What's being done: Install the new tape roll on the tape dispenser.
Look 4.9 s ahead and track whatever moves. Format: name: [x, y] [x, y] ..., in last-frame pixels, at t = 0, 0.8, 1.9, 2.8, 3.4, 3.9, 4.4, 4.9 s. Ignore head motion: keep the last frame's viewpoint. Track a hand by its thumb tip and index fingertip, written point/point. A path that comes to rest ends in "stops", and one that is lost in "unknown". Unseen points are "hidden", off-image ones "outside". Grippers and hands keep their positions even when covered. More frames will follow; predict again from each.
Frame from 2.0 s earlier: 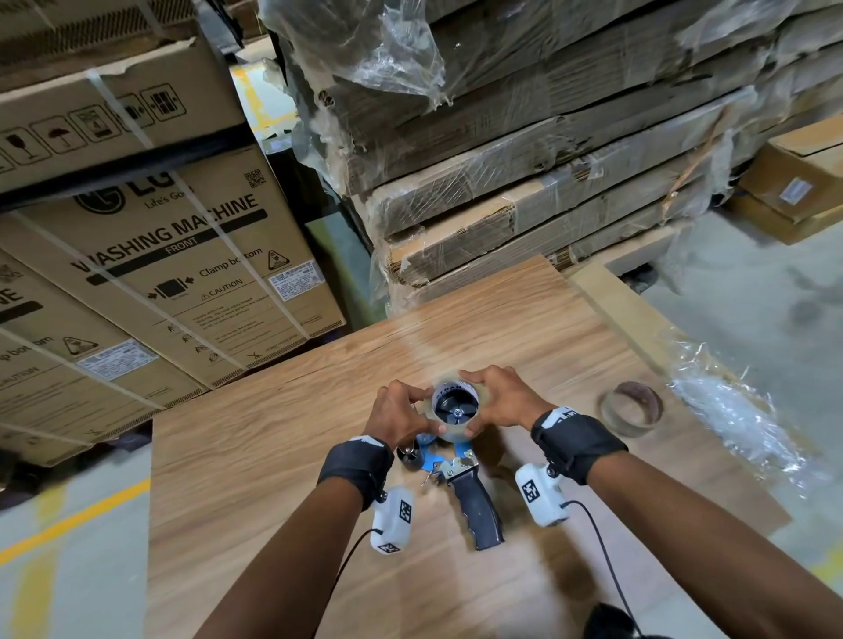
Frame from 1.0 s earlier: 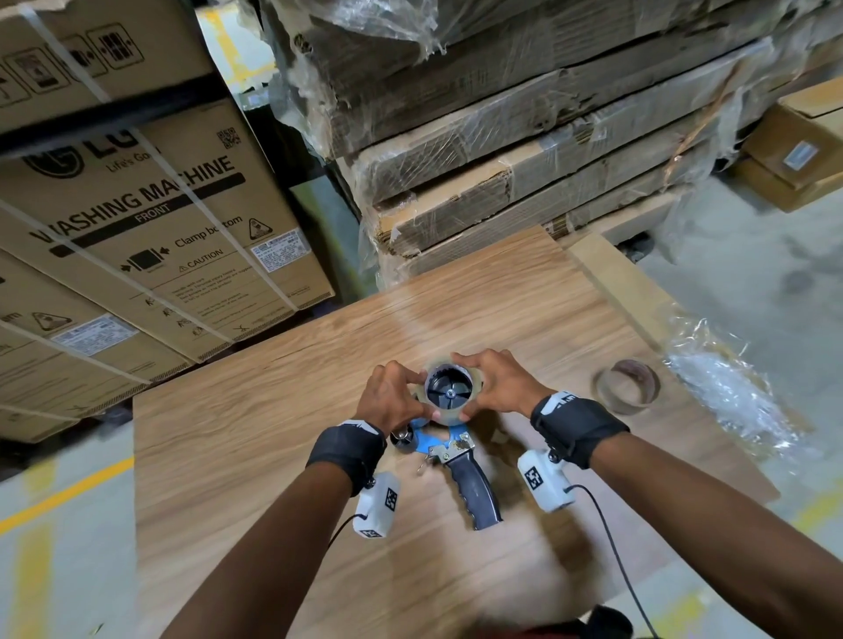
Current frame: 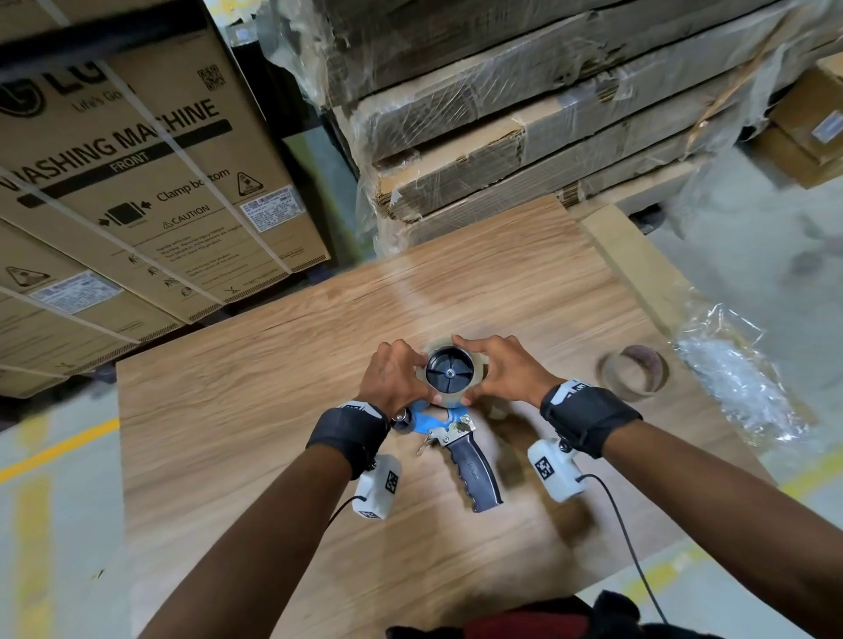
clear tape roll: [450, 372] [451, 371] [450, 376] [440, 378] stops
blue tape dispenser with black handle: [454, 433] [454, 433] [449, 433] [438, 438] [441, 439] [417, 435] [409, 436] [422, 436]
left hand: [444, 400]/[420, 360] [449, 401]/[426, 362] [417, 407]/[416, 408] [395, 455]/[398, 455] [358, 447]/[375, 450] [367, 439]/[385, 409] [370, 441]/[389, 390] [372, 444]/[391, 405]
right hand: [459, 406]/[457, 338] [463, 407]/[456, 341] [441, 460]/[452, 454] [430, 457]/[460, 446] [432, 462]/[460, 444] [412, 460]/[423, 403] [407, 453]/[411, 440] [426, 450]/[428, 416]

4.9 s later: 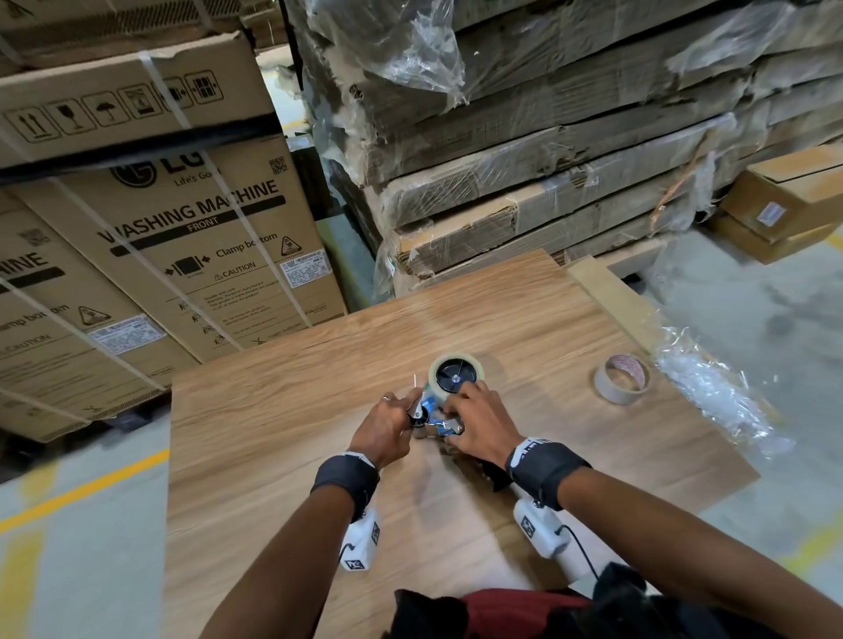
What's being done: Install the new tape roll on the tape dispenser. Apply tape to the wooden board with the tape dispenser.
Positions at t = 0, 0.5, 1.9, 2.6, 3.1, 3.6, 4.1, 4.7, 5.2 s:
clear tape roll: [456, 377] [458, 384] hidden [477, 376] [474, 382] [457, 423] [442, 440] [452, 461] [460, 484]
blue tape dispenser with black handle: [444, 426] [461, 429] [446, 428] [472, 425] [473, 441] [459, 480] [453, 494] [466, 520] [474, 543]
left hand: [401, 432]/[416, 403] [413, 438]/[412, 442] [387, 403]/[388, 410] [413, 441]/[411, 429] [423, 464]/[429, 442] [413, 482]/[420, 463] [410, 486]/[413, 461] [411, 486]/[416, 460] [418, 491]/[422, 450]
right hand: [448, 436]/[449, 409] [455, 457]/[466, 461] [445, 443]/[448, 450] [467, 455]/[469, 458] [464, 472]/[476, 480] [451, 505]/[469, 519] [447, 519]/[469, 529] [459, 548]/[480, 552] [459, 573]/[482, 583]

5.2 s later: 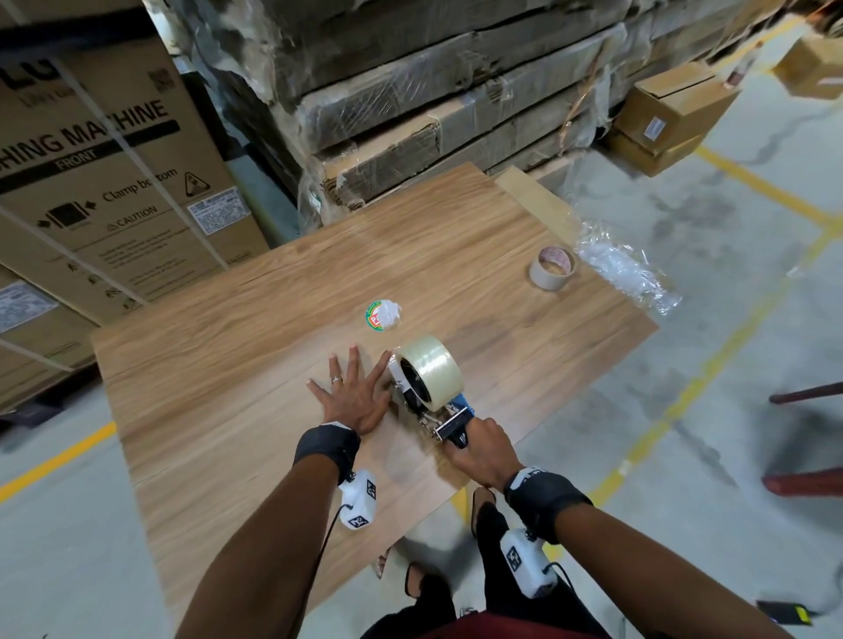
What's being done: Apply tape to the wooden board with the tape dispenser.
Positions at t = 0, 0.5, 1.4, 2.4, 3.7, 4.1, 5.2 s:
clear tape roll: [427, 373] [426, 374] [447, 399] [451, 404] [474, 430] [482, 440] [494, 471]
blue tape dispenser with black handle: [447, 418] [447, 419] [470, 449] [477, 457] [501, 484] [511, 498] [524, 527]
left hand: [388, 389]/[386, 354] [391, 403]/[393, 381] [409, 415]/[407, 395] [421, 442]/[415, 415] [446, 480]/[432, 443] [443, 484]/[437, 442] [454, 500]/[444, 451]
right hand: [438, 442]/[457, 449] [439, 443]/[458, 449] [465, 477]/[482, 483] [477, 482]/[486, 479] [499, 515]/[508, 522] [509, 527]/[518, 536] [528, 562]/[540, 568]

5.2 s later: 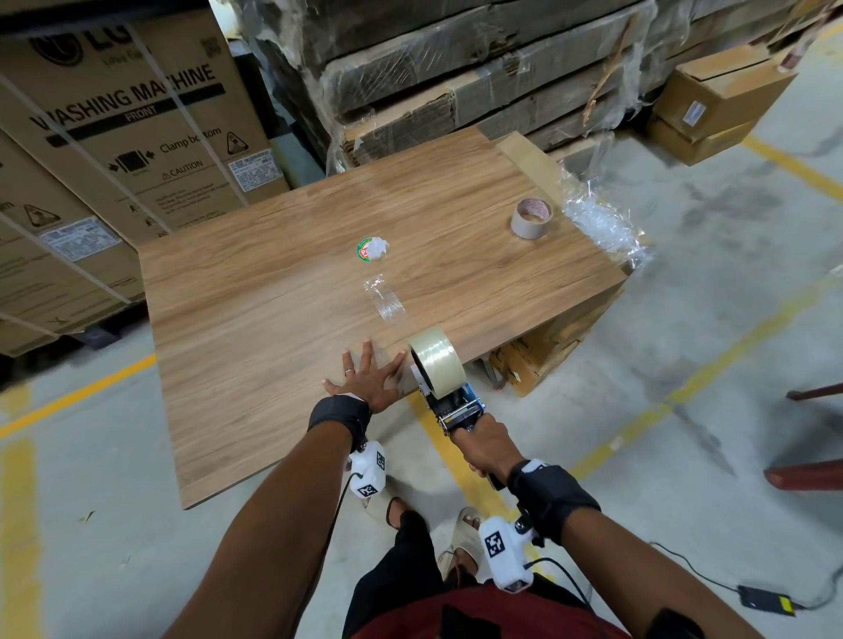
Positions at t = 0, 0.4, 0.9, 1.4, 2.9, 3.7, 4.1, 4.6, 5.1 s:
clear tape roll: [436, 364] [433, 370] [428, 379] [456, 344] [402, 221] [399, 188] [406, 166] [412, 162] [420, 161]
blue tape dispenser with black handle: [456, 411] [455, 415] [460, 417] [476, 392] [386, 249] [385, 213] [391, 191] [400, 184] [408, 180]
left hand: [405, 392]/[404, 356] [405, 386]/[401, 363] [402, 397]/[400, 376] [398, 401]/[399, 364] [336, 255]/[336, 236] [345, 226]/[348, 221] [349, 210]/[357, 204] [357, 200]/[361, 196] [359, 184]/[365, 192]
right hand: [455, 438]/[464, 444] [450, 443]/[462, 444] [462, 444]/[477, 447] [481, 424]/[507, 427] [379, 257]/[383, 270] [378, 223]/[381, 241] [387, 202]/[386, 214] [395, 195]/[394, 206] [403, 189]/[403, 203]

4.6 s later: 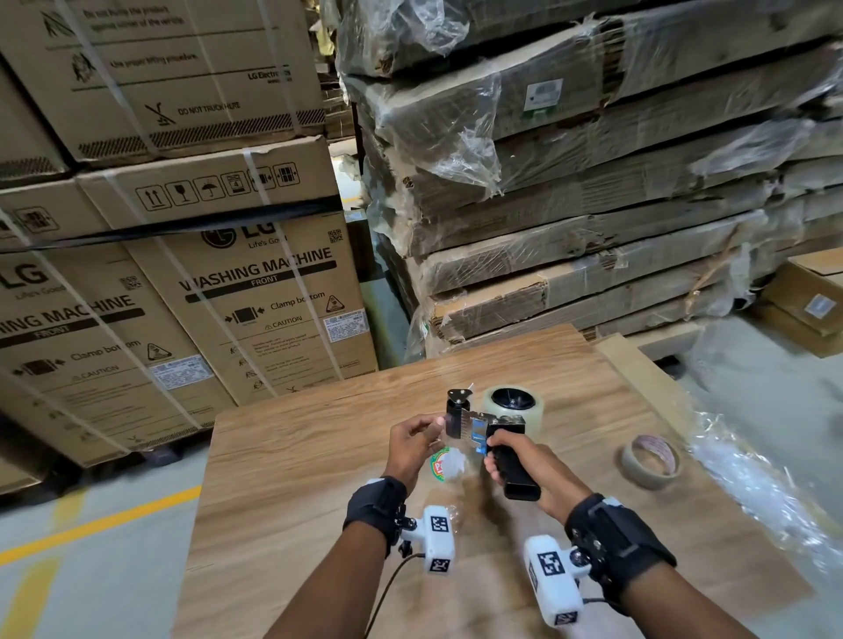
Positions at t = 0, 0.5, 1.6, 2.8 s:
clear tape roll: [512, 407] [522, 406] [524, 394] [504, 370]
blue tape dispenser with black handle: [495, 430] [505, 425] [516, 417] [500, 407]
left hand: [442, 426]/[447, 424] [446, 410]/[452, 419] [454, 395]/[458, 405] [396, 408]/[411, 419]
right hand: [488, 444]/[486, 453] [499, 439]/[496, 449] [521, 425]/[524, 436] [491, 415]/[499, 432]

